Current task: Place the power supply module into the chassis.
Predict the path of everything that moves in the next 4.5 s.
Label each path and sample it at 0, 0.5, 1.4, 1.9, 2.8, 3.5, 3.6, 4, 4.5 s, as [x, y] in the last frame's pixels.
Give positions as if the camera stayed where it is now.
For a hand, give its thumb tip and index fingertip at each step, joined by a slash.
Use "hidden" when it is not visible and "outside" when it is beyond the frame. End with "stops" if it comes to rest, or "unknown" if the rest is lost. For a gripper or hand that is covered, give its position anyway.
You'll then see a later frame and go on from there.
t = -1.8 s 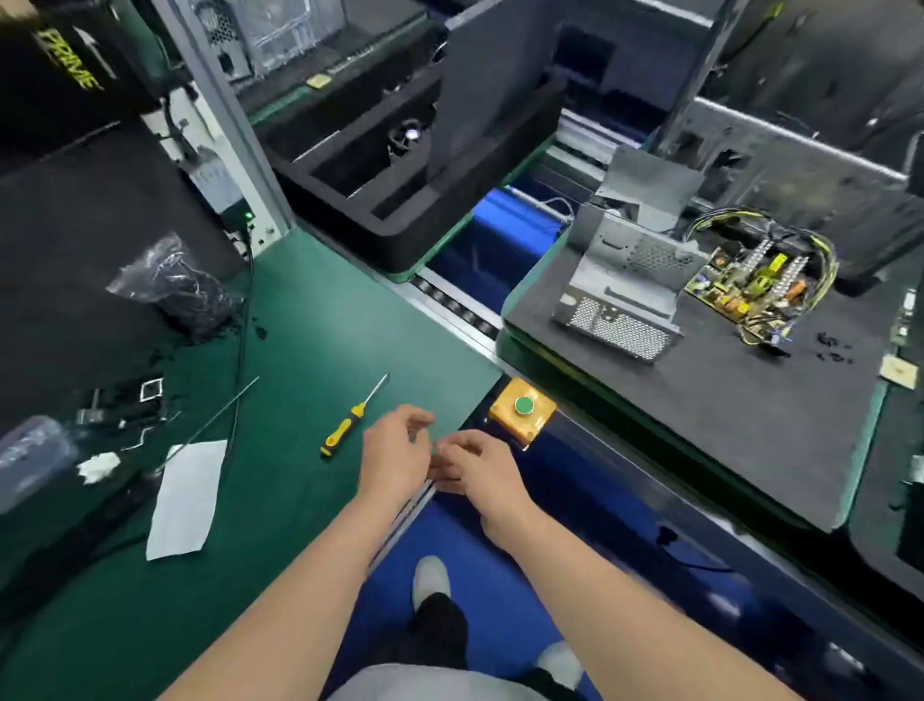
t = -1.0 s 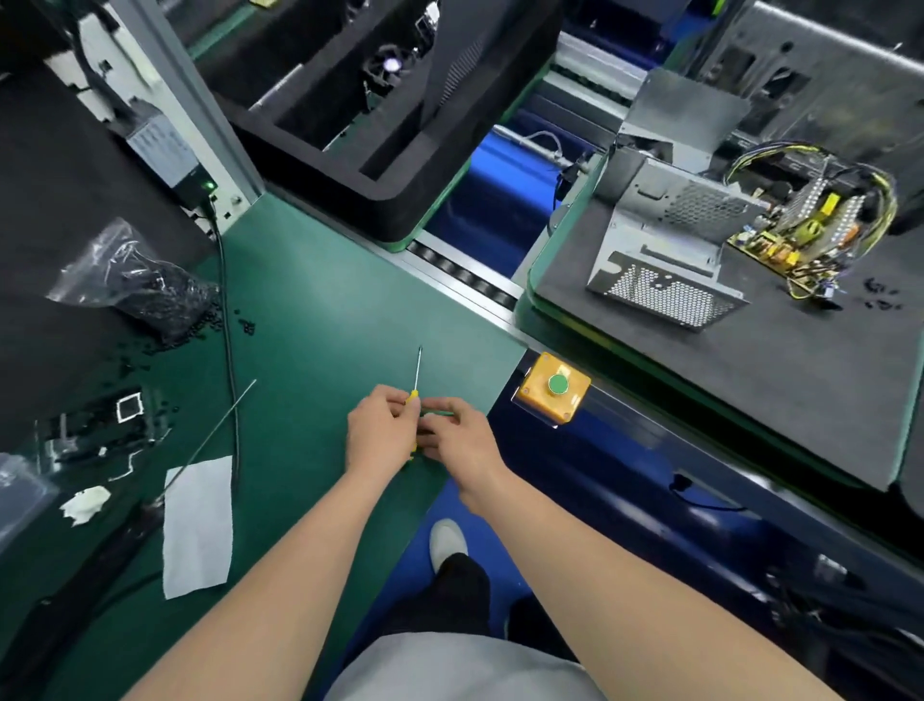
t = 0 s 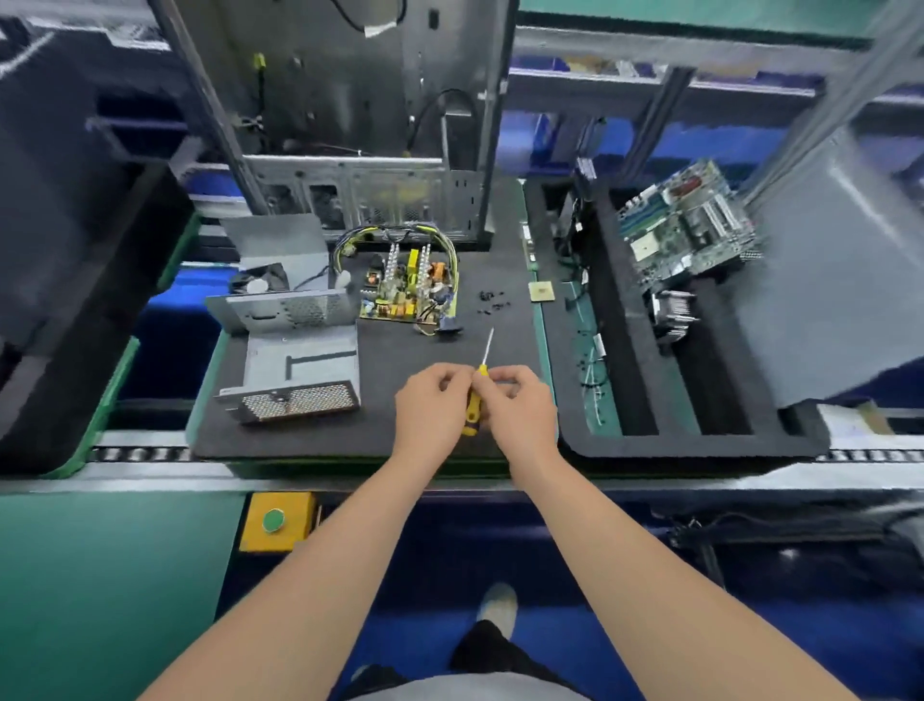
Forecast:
yellow-handled screwdriver: [479, 379] [517, 378] [439, 330] stops
power supply circuit board with wires: [407, 286] [407, 286] [407, 286] [400, 285] [389, 276] stops
perforated metal power supply tray: [296, 361] [296, 361] [296, 361] [307, 366] [330, 372] [346, 380] [362, 379] [383, 376] [381, 374]
metal power supply cover with fan: [274, 260] [274, 260] [274, 260] [274, 260] [236, 277] [235, 274] [237, 270] [251, 261] [247, 269]
left hand: [461, 368]/[477, 371] [477, 383]/[496, 376] [338, 289]/[362, 284] [331, 284]/[333, 277] [291, 279]/[285, 306] [280, 297]/[249, 326] [288, 294]/[251, 326] [297, 292]/[272, 312] [345, 296]/[335, 295]
right hand: [476, 373]/[485, 375] [498, 381]/[506, 382] [446, 309]/[449, 295] [419, 298]/[433, 276] [400, 270]/[415, 270] [403, 381]/[375, 389] [428, 362]/[399, 383] [438, 335]/[423, 377] [442, 291]/[418, 307]

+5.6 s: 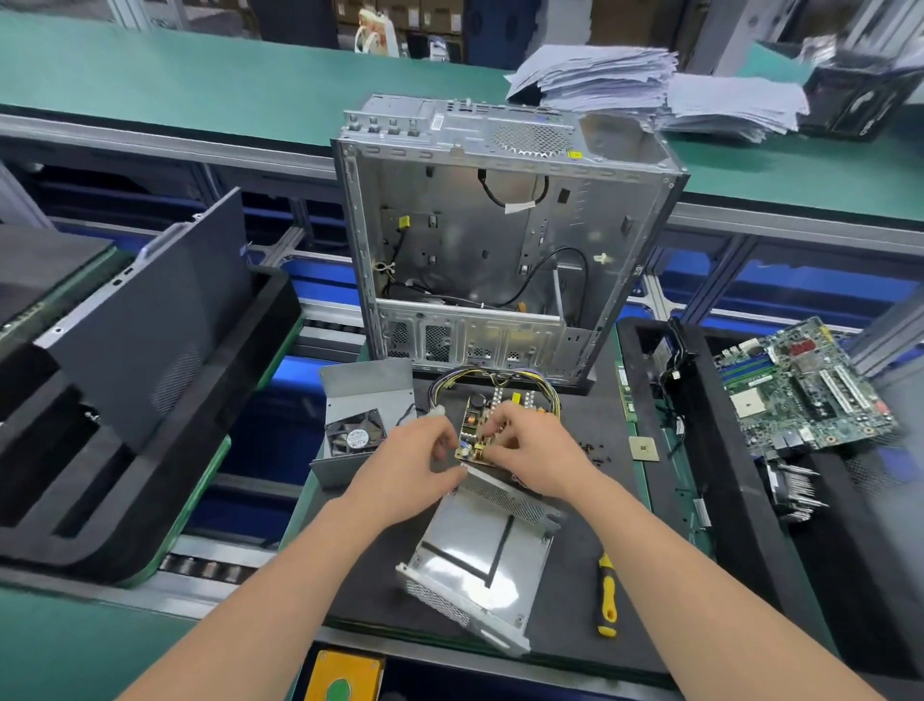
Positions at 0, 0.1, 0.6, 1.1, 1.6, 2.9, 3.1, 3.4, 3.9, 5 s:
power supply circuit board with wires: [494, 431] [500, 430] [506, 431] [511, 433] [507, 431] [514, 436] [515, 440] [526, 419] [568, 407] [560, 416]
perforated metal power supply tray: [481, 556] [482, 559] [486, 559] [486, 557] [486, 557] [486, 557] [486, 557] [486, 557] [487, 557] [531, 499]
left hand: [465, 471]/[456, 453] [480, 468]/[471, 453] [469, 468]/[461, 470] [469, 432]/[475, 432] [459, 397]/[484, 360] [503, 417]/[478, 417] [504, 412]/[484, 411] [528, 390]/[489, 390] [488, 501]/[481, 414] [465, 415]/[490, 390]
right hand: [487, 448]/[490, 437] [523, 427]/[516, 421] [534, 405]/[545, 392] [558, 404]/[547, 390] [549, 442]/[556, 397] [532, 433]/[540, 404] [516, 421]/[542, 400] [539, 393]/[561, 378] [590, 377]/[612, 360] [588, 395]/[606, 371]

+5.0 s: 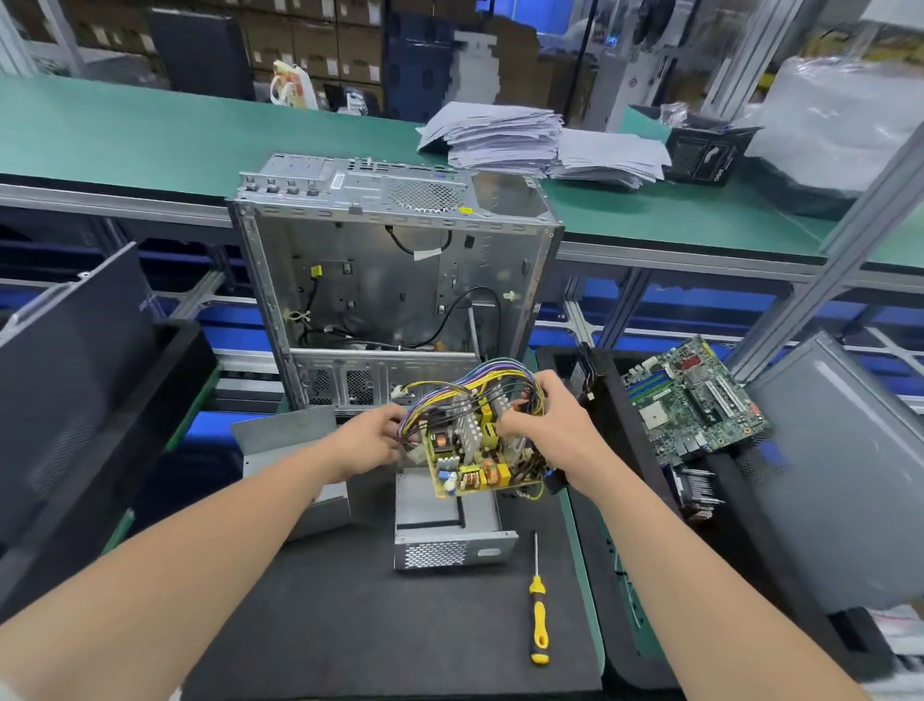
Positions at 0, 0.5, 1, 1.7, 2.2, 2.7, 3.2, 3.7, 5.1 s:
power supply circuit board with wires: [481, 448] [468, 478] [468, 489] [456, 499] [447, 498] [450, 497] stops
left hand: [390, 457]/[413, 429] [450, 450]/[437, 417] [447, 460]/[398, 472] [424, 468]/[401, 477] [402, 477]/[393, 485] [436, 435]/[420, 444] [444, 388]/[444, 376] [457, 451]/[451, 440] [440, 524]/[434, 490]
right hand: [500, 426]/[515, 402] [481, 455]/[496, 423] [479, 470]/[499, 439] [459, 486]/[491, 460] [466, 496]/[482, 464] [478, 449]/[499, 440] [501, 420]/[505, 423] [486, 434]/[491, 431] [485, 496]/[500, 490]

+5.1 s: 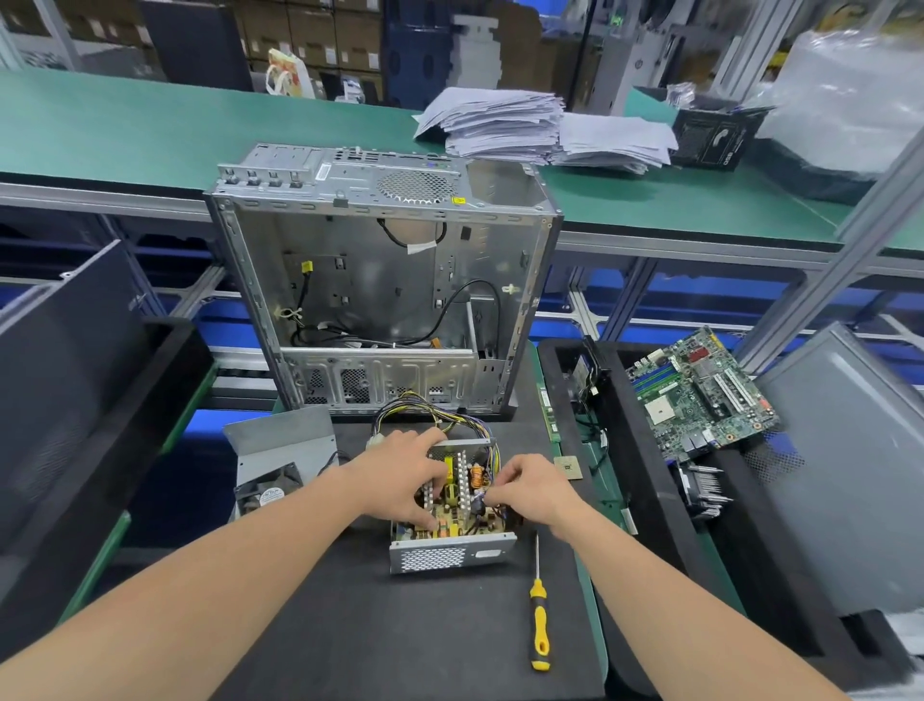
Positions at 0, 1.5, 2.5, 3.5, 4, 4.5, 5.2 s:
power supply circuit board with wires: [453, 499] [440, 501] [435, 501] [430, 524] [432, 526] [441, 530] [440, 528]
perforated metal power supply tray: [452, 541] [446, 542] [444, 543] [449, 562] [456, 564] [467, 568] [465, 568]
left hand: [438, 527]/[431, 492] [390, 445]/[416, 434] [394, 445]/[419, 435] [411, 464]/[393, 478] [308, 524]/[308, 507] [383, 435]/[413, 396] [374, 432]/[419, 420]
right hand: [484, 497]/[499, 491] [454, 480]/[475, 480] [451, 480]/[470, 482] [439, 481]/[448, 467] [456, 483]/[445, 470] [452, 484]/[443, 463] [458, 483]/[450, 469]

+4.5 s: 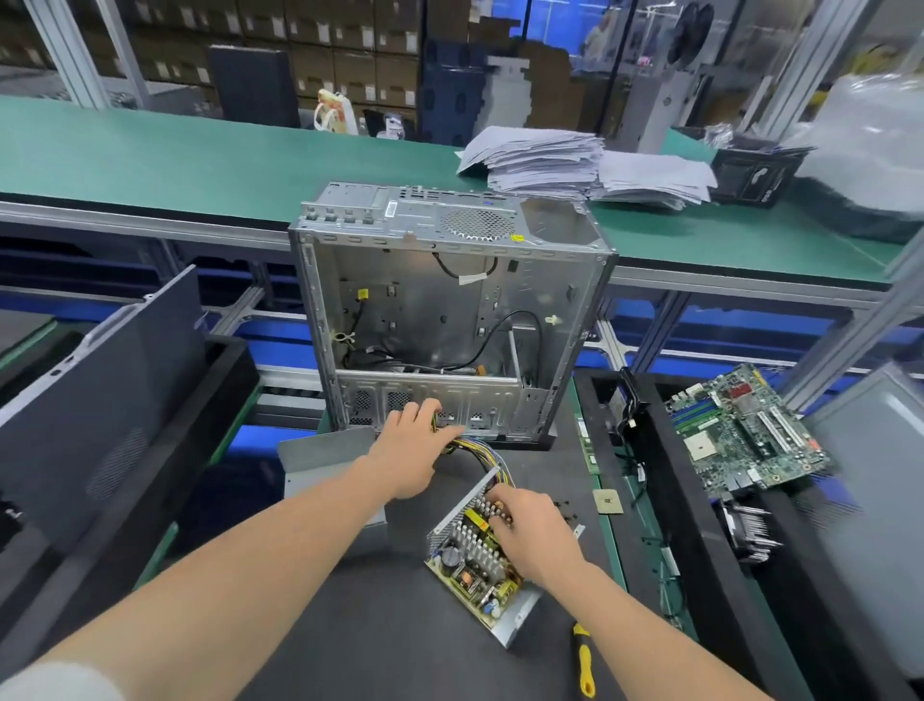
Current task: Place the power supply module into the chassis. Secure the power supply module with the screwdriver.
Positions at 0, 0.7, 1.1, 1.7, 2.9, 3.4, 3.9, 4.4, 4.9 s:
power supply circuit board with wires: [481, 559] [481, 557] [481, 561] [463, 566] stops
perforated metal power supply tray: [508, 600] [508, 600] [508, 605] [505, 586] [514, 566] stops
small black screw: hidden hidden hidden hidden hidden [570, 508] [564, 464] [549, 448] [504, 475]
left hand: [426, 459]/[456, 422] [419, 456]/[463, 446] [451, 449]/[440, 444] [397, 564]/[381, 580] [551, 485]/[560, 492] [537, 476]/[547, 485] [560, 466]/[564, 471] [550, 441]/[545, 451] [503, 469]/[505, 468]
right hand: [496, 513]/[485, 490] [501, 511]/[492, 497] [504, 513]/[491, 492] [457, 518]/[441, 502] [634, 518]/[621, 513] [575, 509]/[579, 512] [570, 473]/[562, 473] [558, 449]/[558, 446] [576, 568]/[585, 581]

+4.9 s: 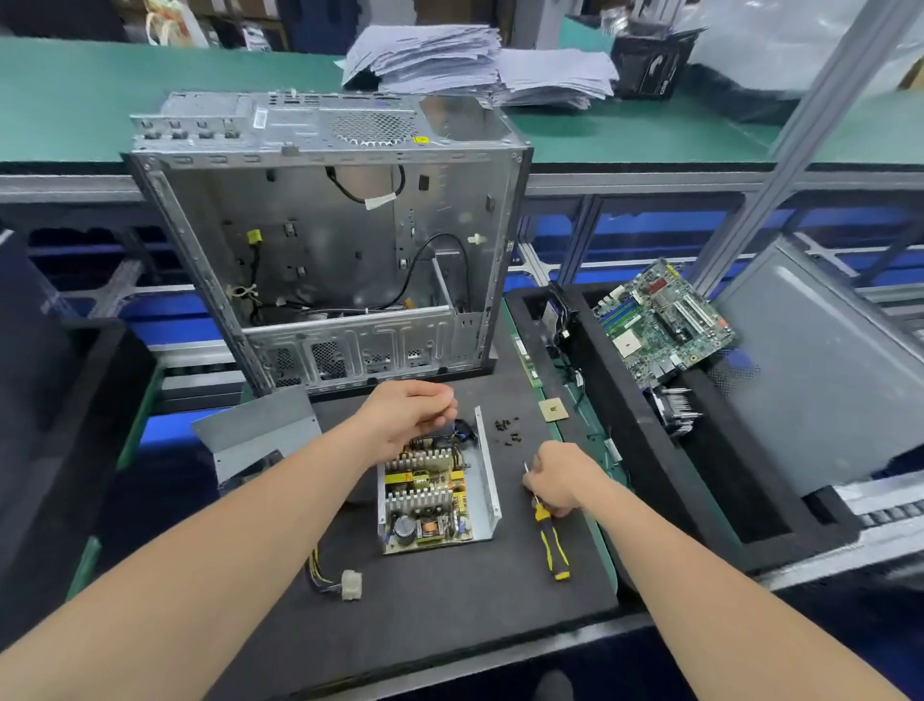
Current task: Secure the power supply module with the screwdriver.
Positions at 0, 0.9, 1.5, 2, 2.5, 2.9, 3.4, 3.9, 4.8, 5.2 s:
yellow-handled screwdriver: [544, 520] [474, 399] [486, 391] [484, 394] [482, 394] [471, 402] [474, 398] [493, 421] [502, 400] [501, 397]
power supply circuit board with wires: [426, 491] [426, 491] [426, 491] [426, 491] [426, 491] [426, 491] [426, 491] [426, 491] [465, 489] [469, 487]
perforated metal power supply tray: [474, 487] [474, 487] [474, 487] [474, 487] [474, 487] [474, 487] [474, 487] [474, 487] [502, 476] [507, 472]
small black screw: [452, 405] [428, 375] [430, 391] [432, 378] [426, 372] [422, 362] [429, 354] [454, 372] [450, 369] [443, 369]
left hand: [451, 399]/[452, 398] [417, 381]/[424, 374] [420, 386]/[428, 392] [425, 378]/[428, 374] [420, 376]/[425, 363] [417, 369]/[428, 358] [419, 364]/[433, 359] [391, 408]/[393, 417] [424, 450]/[412, 448] [428, 459]/[404, 463]
right hand: [534, 475]/[544, 485] [475, 396]/[432, 372] [476, 388]/[450, 383] [477, 388]/[452, 379] [472, 390]/[446, 374] [465, 409]/[443, 376] [468, 408]/[455, 385] [471, 447]/[479, 404] [492, 428]/[483, 388] [494, 421]/[479, 385]

